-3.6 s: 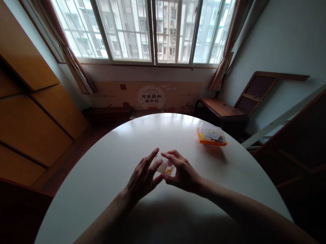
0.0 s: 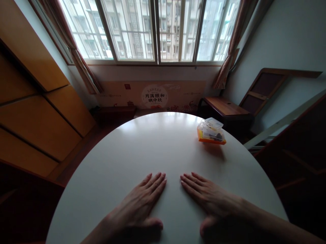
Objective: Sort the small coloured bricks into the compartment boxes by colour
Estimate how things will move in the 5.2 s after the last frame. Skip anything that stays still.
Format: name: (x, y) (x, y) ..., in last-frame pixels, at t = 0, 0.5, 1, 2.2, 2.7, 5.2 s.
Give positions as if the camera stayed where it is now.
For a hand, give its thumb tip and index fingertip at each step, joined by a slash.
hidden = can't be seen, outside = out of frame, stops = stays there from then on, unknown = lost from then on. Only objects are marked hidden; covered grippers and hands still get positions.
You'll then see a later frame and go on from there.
small clear plastic box: (214, 125) (214, 125) (216, 123) (159, 156) (162, 156) (167, 148)
left hand: (163, 231)/(170, 181) (157, 208)/(162, 207) (155, 201)/(160, 202) (160, 163)/(160, 155) (159, 162)/(163, 155) (160, 158)/(164, 153)

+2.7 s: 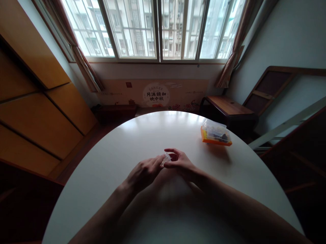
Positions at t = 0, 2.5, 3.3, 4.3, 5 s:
small clear plastic box: (165, 160) (171, 152) (122, 147) (124, 148) (126, 148)
clear hinged box for pale yellow bricks: (215, 128) (215, 128) (215, 128) (215, 128) (192, 136)
left hand: (162, 166)/(166, 158) (162, 163)/(168, 157) (124, 151)/(118, 145) (120, 150)/(120, 147) (142, 157)/(140, 150)
right hand: (164, 165)/(163, 151) (163, 145)/(162, 148) (127, 156)/(130, 157) (173, 149)/(170, 141) (189, 146)/(189, 131)

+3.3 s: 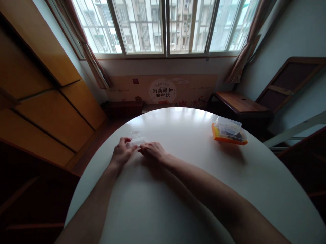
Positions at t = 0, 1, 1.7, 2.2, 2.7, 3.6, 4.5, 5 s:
clear hinged box for pale yellow bricks: (228, 125) (228, 125) (206, 133) (180, 164) (182, 163) (178, 154) (169, 155) (176, 157)
bunch of pale yellow bricks: hidden hidden (211, 133) hidden hidden (178, 153) (172, 156) (173, 155)
left hand: (137, 146)/(131, 140) (133, 145)/(132, 142) (158, 152)/(156, 146) (179, 176)/(182, 160) (182, 173)/(186, 163) (169, 150)/(167, 143) (174, 163)/(172, 144) (178, 165)/(188, 154)
right hand: (140, 151)/(143, 153) (190, 145)/(187, 137) (208, 143)/(207, 127) (180, 180)/(177, 149) (183, 180)/(180, 153) (184, 167)/(190, 140) (179, 140)/(170, 145) unknown

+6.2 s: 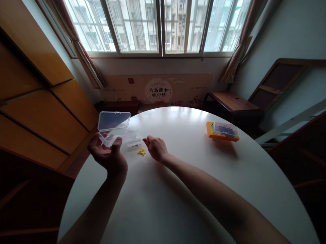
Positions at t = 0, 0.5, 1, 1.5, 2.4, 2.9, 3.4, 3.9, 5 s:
clear hinged box for pale yellow bricks: (111, 138) (113, 140) (122, 138) (149, 135) (141, 136) (144, 135) stops
clear hinged box for brown bricks: (225, 129) (225, 129) (225, 129) (225, 129) (225, 129) (223, 128) (197, 138) (167, 152) (169, 151)
bunch of pale yellow bricks: (165, 149) (155, 149) (145, 149) stops
bunch of dark brown bricks: (226, 130) (226, 130) (226, 130) (226, 130) (226, 130) (214, 134) (199, 138) (171, 152) (172, 150)
left hand: (120, 138)/(100, 136) (122, 140)/(102, 137) (127, 140)/(109, 135) (138, 145)/(137, 140) (135, 146)/(133, 142) (142, 145)/(140, 142) (167, 163)/(164, 147) (164, 161)/(164, 147) (166, 153)/(163, 144)
right hand: (144, 140)/(147, 146) (140, 147)/(141, 147) (149, 131)/(150, 133) (159, 130)/(161, 127) (150, 135)/(149, 131) (204, 132)/(207, 115) (194, 146)/(193, 129) (169, 161)/(172, 139) (170, 159)/(176, 140)

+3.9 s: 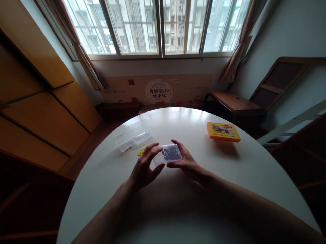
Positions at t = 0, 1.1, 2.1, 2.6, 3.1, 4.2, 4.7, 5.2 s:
clear hinged box for brown bricks: (167, 154) (168, 153) (169, 154) (158, 149) (118, 141) (117, 142) (136, 142) (157, 132)
bunch of dark brown bricks: (171, 154) (172, 152) (170, 156) (167, 153) hidden (146, 150) stops
left hand: (163, 164)/(163, 150) (164, 156)/(161, 146) (165, 163)/(174, 150) (161, 155)/(154, 141) (131, 145)/(106, 135) (127, 146)/(103, 136) (143, 150)/(128, 136) (134, 147)/(124, 137)
right hand: (168, 165)/(171, 141) (169, 162)/(175, 142) (168, 136)/(161, 139) (170, 142)/(167, 144) unknown

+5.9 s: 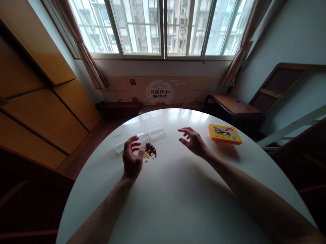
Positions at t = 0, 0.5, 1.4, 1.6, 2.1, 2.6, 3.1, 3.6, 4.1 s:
orange box with yellow label: (225, 134) (225, 132) (173, 149) (173, 149) (166, 155) (169, 148) (167, 149) (168, 153) (173, 150)
bunch of green bricks: hidden hidden hidden hidden (164, 165) (170, 152) (178, 151) (175, 151) (180, 150)
left hand: (145, 146)/(137, 137) (153, 148)/(149, 139) (168, 164)/(169, 146) (169, 163)/(168, 144) (142, 141)/(152, 141) (157, 151)/(155, 132) (175, 161)/(152, 131) (175, 165)/(171, 142) (181, 164)/(188, 140)
right hand: (180, 138)/(177, 130) (229, 141)/(223, 123) (182, 162)/(182, 131) (185, 156)/(185, 132) (182, 163)/(178, 142) (183, 150)/(183, 137) (183, 139)/(178, 140) (178, 142)/(170, 140) (180, 138)/(175, 145)

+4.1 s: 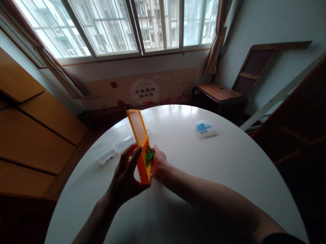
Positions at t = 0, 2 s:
orange box with yellow label: (144, 156) (164, 154)
left hand: (150, 170)/(140, 149) (155, 166)/(165, 159)

